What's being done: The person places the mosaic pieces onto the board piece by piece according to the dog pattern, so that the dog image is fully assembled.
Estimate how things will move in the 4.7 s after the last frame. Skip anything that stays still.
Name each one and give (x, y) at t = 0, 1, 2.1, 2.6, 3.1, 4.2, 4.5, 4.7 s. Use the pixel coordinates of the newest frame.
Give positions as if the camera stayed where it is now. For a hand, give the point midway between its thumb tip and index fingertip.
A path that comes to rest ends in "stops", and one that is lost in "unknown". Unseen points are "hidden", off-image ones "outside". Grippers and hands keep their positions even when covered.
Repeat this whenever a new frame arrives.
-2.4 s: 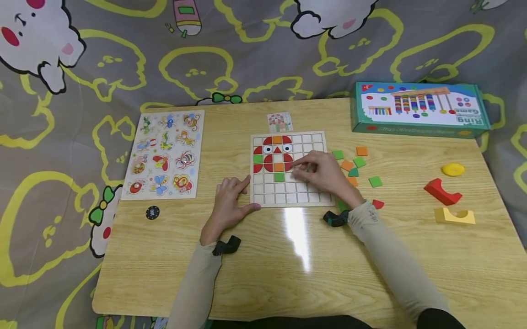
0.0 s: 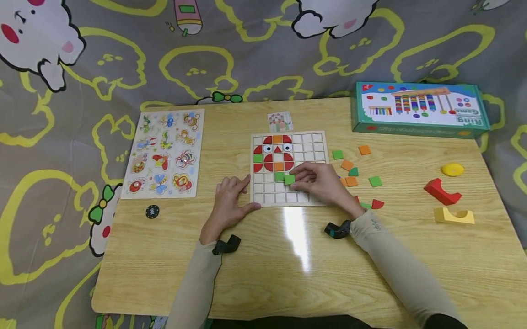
green square mosaic tile: (289, 180) (280, 187) stops
green square mosaic tile: (338, 154) (338, 154) (338, 154) (338, 153) (328, 156) (283, 195) stops
right hand: (300, 180) (290, 186) (347, 152) (350, 154) (335, 155) (293, 196) stops

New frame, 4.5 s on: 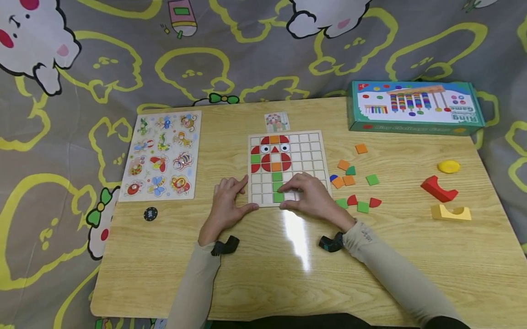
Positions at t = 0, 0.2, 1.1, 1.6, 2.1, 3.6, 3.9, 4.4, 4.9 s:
orange square mosaic tile: (343, 165) (343, 165) (343, 165) (343, 167) (323, 161) (288, 176) stops
orange square mosaic tile: (361, 148) (361, 148) (361, 148) (361, 148) (361, 148) (361, 148) (362, 149) (364, 150) (348, 152)
right hand: (288, 199) (289, 198) (349, 162) (352, 165) (331, 161) (310, 168) (354, 148) (371, 150) (350, 153)

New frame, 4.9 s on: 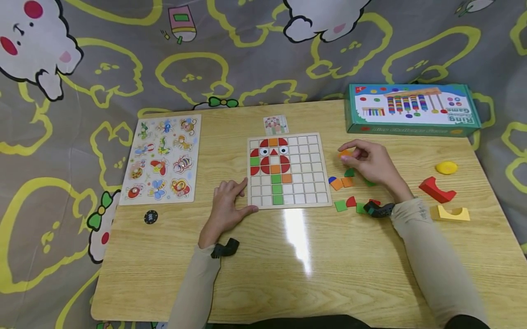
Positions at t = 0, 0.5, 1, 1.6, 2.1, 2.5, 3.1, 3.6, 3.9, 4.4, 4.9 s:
orange square mosaic tile: (346, 154) (301, 178) (288, 187) stops
orange square mosaic tile: (347, 182) (347, 182) (347, 182) (347, 182) (347, 182) (346, 184) (324, 167) (298, 176) stops
right hand: (348, 154) (309, 178) (295, 190) (308, 183) (356, 181) (354, 184) (330, 168) (307, 178) (305, 179) (341, 174) (343, 184)

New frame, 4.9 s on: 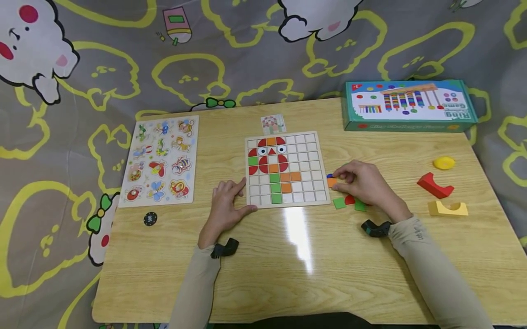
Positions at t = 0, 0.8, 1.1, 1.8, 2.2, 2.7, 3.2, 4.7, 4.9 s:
orange square mosaic tile: (333, 182) (340, 179) (334, 169) (297, 185) stops
green square mosaic tile: (367, 178) (367, 178) (367, 178) (367, 178) (367, 178) (368, 178) (369, 178) (307, 173) (305, 174)
right hand: (341, 182) (349, 179) (340, 170) (306, 187) (307, 188) (338, 173) (371, 175) (316, 175) (314, 175)

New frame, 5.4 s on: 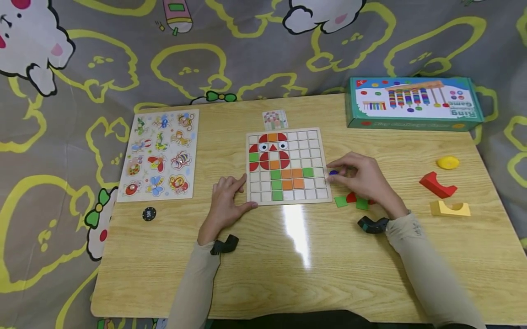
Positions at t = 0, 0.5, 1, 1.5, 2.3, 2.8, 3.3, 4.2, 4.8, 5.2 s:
green square mosaic tile: (341, 201) (341, 204) (340, 181) (314, 181) (309, 183) stops
green square mosaic tile: (362, 204) (362, 204) (362, 204) hidden hidden (362, 205) (364, 203) (314, 193) stops
right hand: (336, 175) (352, 203) (347, 181) (325, 181) (325, 183) (368, 200) (370, 201) (321, 195) (320, 195) (353, 192)

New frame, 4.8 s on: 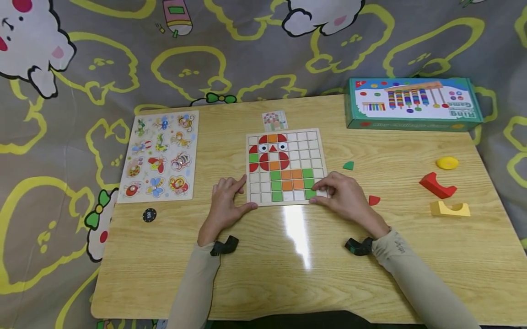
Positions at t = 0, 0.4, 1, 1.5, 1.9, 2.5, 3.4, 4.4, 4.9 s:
red quarter-circle mosaic tile: (374, 199) (374, 201) (374, 202) (366, 188) (339, 163) (311, 140) (291, 145) stops
right hand: (320, 195) (352, 193) (380, 203) (377, 186) (346, 157) (317, 139) (300, 145) stops

